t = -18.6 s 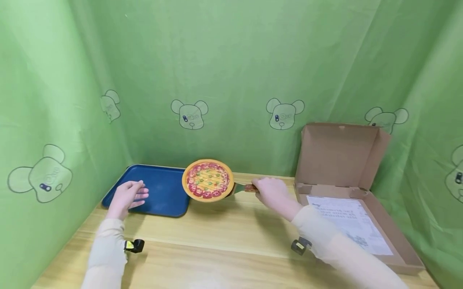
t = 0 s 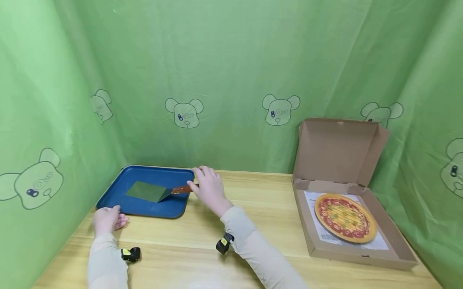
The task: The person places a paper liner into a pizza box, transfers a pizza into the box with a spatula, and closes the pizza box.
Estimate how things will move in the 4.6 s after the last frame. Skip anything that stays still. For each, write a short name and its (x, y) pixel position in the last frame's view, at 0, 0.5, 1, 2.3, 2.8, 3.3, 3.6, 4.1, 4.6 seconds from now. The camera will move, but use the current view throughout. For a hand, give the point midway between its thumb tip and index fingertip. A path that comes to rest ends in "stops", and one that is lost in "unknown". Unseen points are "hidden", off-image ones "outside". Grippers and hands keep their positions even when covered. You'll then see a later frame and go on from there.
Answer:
left hand: (134, 208) (135, 191) (149, 175) (246, 162) (284, 156) (307, 143) (312, 141) (318, 139) unknown
right hand: (202, 174) (223, 165) (253, 159) (346, 162) (381, 156) (399, 144) (400, 142) (389, 143) unknown

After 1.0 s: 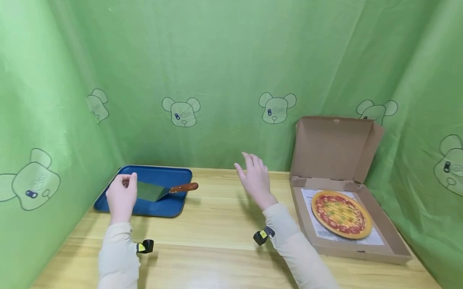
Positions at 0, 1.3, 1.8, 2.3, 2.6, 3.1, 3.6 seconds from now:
left hand: (146, 174) (243, 161) (280, 154) (304, 141) (309, 139) (314, 137) unknown
right hand: (250, 158) (342, 159) (375, 153) (394, 141) (394, 140) (384, 140) unknown

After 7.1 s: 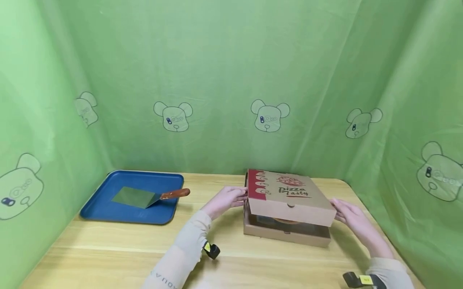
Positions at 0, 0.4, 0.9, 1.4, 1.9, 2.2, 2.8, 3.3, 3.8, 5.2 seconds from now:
cardboard pizza box: (287, 203) (284, 203) (277, 202) stops
left hand: (258, 189) (257, 196) (253, 198) (246, 194) (244, 207) (249, 214) (251, 216) (251, 214) (251, 213) (247, 198)

